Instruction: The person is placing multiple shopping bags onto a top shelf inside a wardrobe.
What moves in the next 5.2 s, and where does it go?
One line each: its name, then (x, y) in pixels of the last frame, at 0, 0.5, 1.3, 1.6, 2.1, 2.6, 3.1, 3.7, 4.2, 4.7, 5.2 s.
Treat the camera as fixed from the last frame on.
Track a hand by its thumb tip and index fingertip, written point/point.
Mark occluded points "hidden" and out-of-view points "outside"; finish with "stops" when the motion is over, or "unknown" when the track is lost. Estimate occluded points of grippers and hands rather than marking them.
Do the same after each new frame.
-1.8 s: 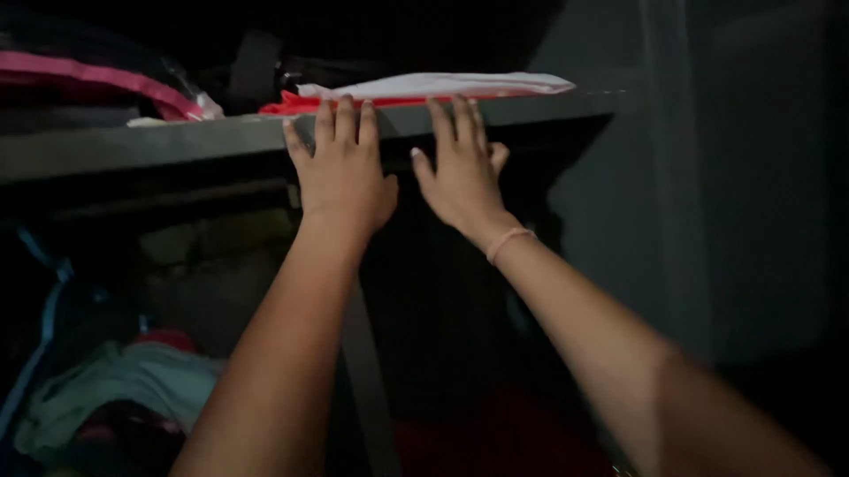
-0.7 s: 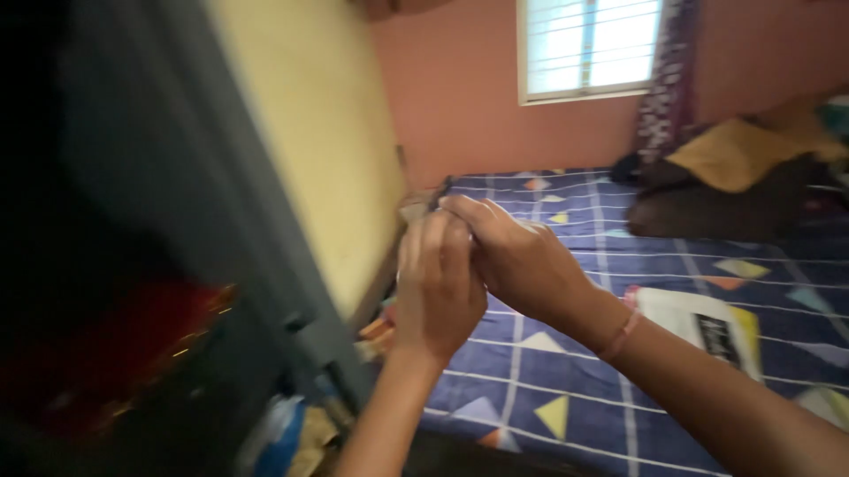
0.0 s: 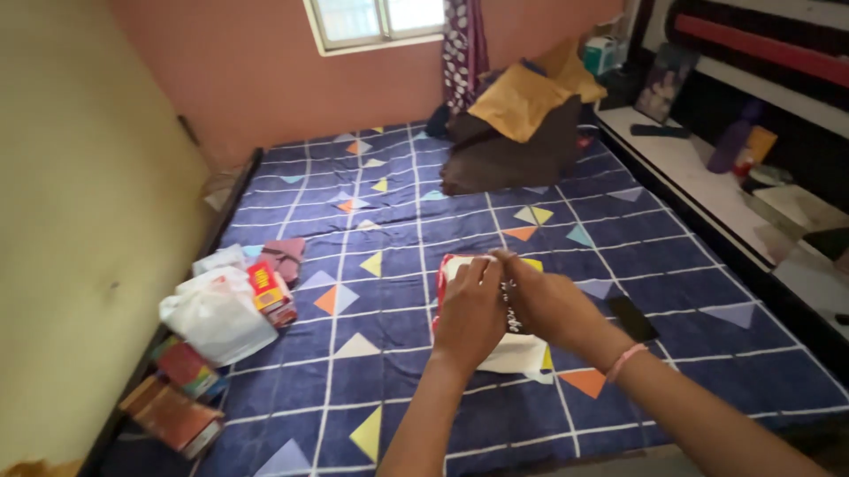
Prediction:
white Wardrobe shopping bag: (496, 318) (496, 318) (496, 318) (496, 318) (496, 318) (510, 311) (511, 308) (505, 324) (503, 342) (475, 322) (467, 328)
left hand: (496, 298)/(499, 265) (502, 312)/(502, 298) (499, 350)/(476, 327) (509, 351)/(476, 324) (512, 354)/(479, 326) (518, 359)/(481, 331) (505, 356)/(479, 346) (430, 335)/(414, 340) (447, 358)/(417, 352) (398, 322)/(392, 324) (398, 317)/(404, 326)
right hand: (507, 293)/(498, 249) (509, 320)/(503, 289) (510, 350)/(523, 322) (512, 335)/(536, 304) (528, 326)/(566, 313) (535, 320)/(538, 322) (521, 310)/(530, 309) (505, 356)/(499, 349) (492, 376)/(483, 370) (481, 379)/(470, 334) (436, 372)/(438, 309)

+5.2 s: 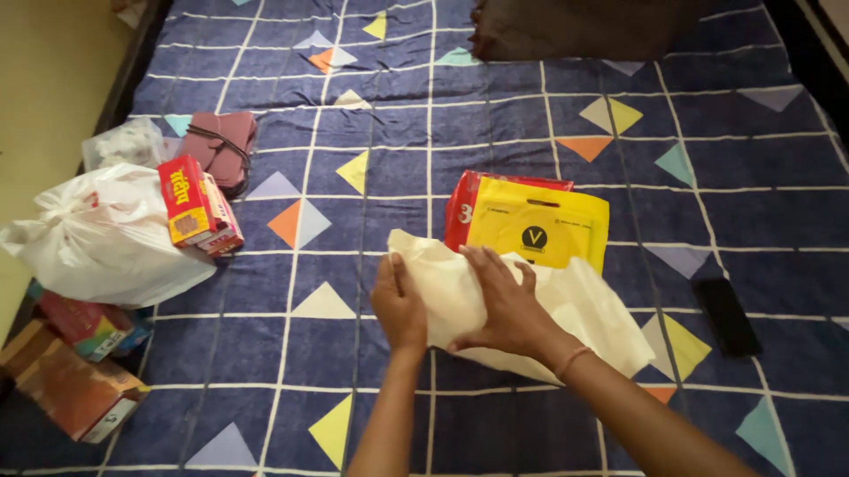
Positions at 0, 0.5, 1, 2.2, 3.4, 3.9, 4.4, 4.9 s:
white Wardrobe shopping bag: (517, 313) (479, 312) (376, 353) outside hidden hidden hidden hidden
left hand: (397, 255)/(407, 265) (407, 238)/(416, 255) (308, 308)/(249, 298) unknown
right hand: (449, 351)/(465, 249) (446, 289)/(443, 280) (339, 294)/(351, 281) unknown

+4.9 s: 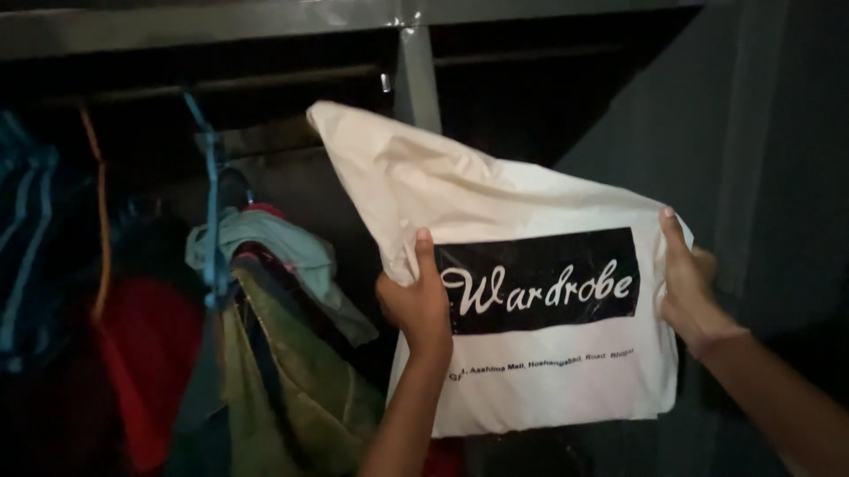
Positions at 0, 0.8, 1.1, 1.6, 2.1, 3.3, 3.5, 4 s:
white Wardrobe shopping bag: (524, 285) (538, 309) (545, 308) (550, 322) (532, 334) (538, 342) (538, 342) (544, 361)
left hand: (424, 232)/(419, 240) (454, 271)/(449, 271) (458, 282)/(456, 278) (472, 295)/(466, 293) (445, 278)/(444, 290) (428, 300)/(411, 303) (415, 299)/(388, 304) (426, 325)/(412, 283)
right hand: (666, 213)/(650, 227) (678, 228)/(660, 242) (685, 226)/(674, 235) (672, 232)/(652, 255) (614, 225)/(616, 248) (639, 265)/(642, 272) (657, 268)/(659, 280) (655, 276)/(652, 265)

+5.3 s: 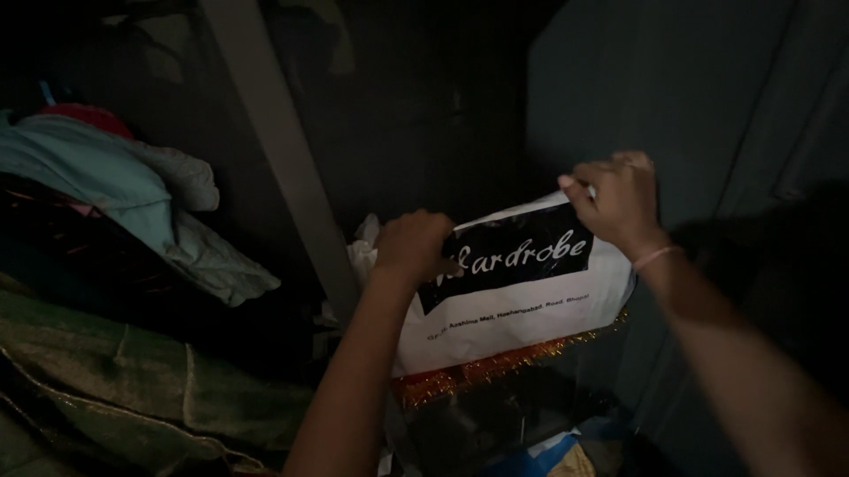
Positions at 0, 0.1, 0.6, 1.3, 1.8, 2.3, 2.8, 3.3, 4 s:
white Wardrobe shopping bag: (507, 278) (507, 279) (504, 279) (508, 283) (517, 272) (518, 258) (497, 241) (506, 218) (536, 209)
left hand: (455, 277)/(448, 244) (456, 280)/(446, 254) (446, 273)/(434, 242) (400, 255)/(391, 251) (402, 249)/(391, 246) (390, 232)/(395, 190) (398, 183)/(332, 172) (412, 197)/(344, 215) (413, 202)/(435, 206)
right hand: (574, 170)/(579, 187) (570, 178)/(584, 197) (494, 226)/(503, 196) (484, 281)/(479, 232) (470, 276)/(466, 236) (464, 247)/(472, 223) (459, 196)/(478, 176) (460, 170)/(491, 152) (497, 119)/(544, 85)

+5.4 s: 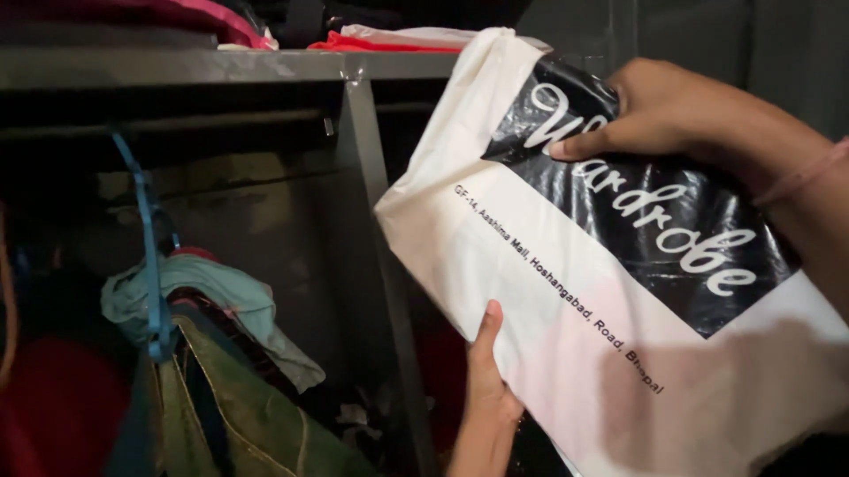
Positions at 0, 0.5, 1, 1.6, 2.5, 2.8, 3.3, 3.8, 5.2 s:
white Wardrobe shopping bag: (604, 265) (581, 243) (569, 217) (545, 186) (545, 137) (539, 107) (540, 71) (527, 63) (537, 33)
left hand: (497, 307)/(514, 296) (453, 281)/(480, 262) (445, 238)/(463, 225) (427, 127)/(419, 121) (426, 44)/(453, 72) (402, 19)/(433, 41) outside outside outside/(429, 20)
right hand: (563, 157)/(613, 148) (537, 113)/(547, 102) (593, 104)/(608, 109) (625, 101)/(610, 101) (588, 70)/(574, 89) (654, 32)/(621, 50) (758, 24)/(667, 7) (681, 51)/(635, 20) (652, 20)/outside

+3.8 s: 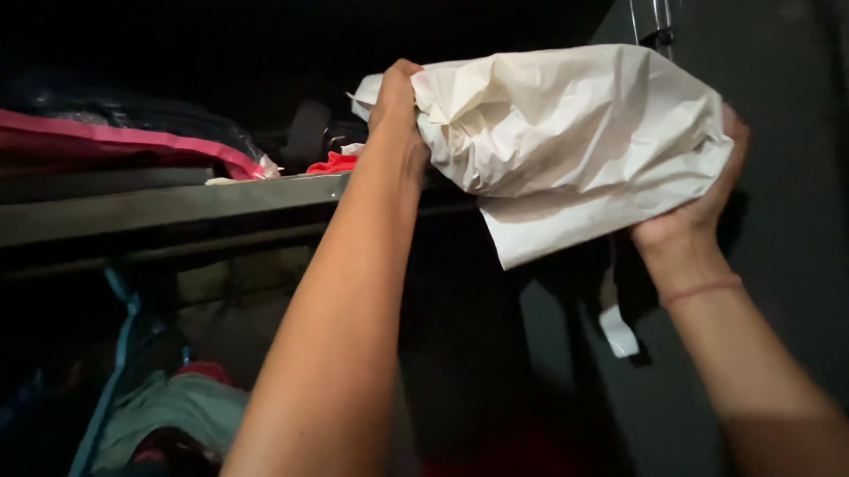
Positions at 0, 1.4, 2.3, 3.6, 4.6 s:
white Wardrobe shopping bag: (557, 139) (566, 109) (567, 76) (573, 92) (572, 102)
left hand: (418, 63)/(435, 76) (483, 69)/(458, 108) (481, 124)/(449, 38) (434, 141)/(434, 124) (502, 147)/(505, 27)
right hand: (734, 112)/(674, 86) (694, 83)/(625, 55) (680, 64)/(596, 59) (581, 131)/(596, 47) (554, 147)/(562, 47)

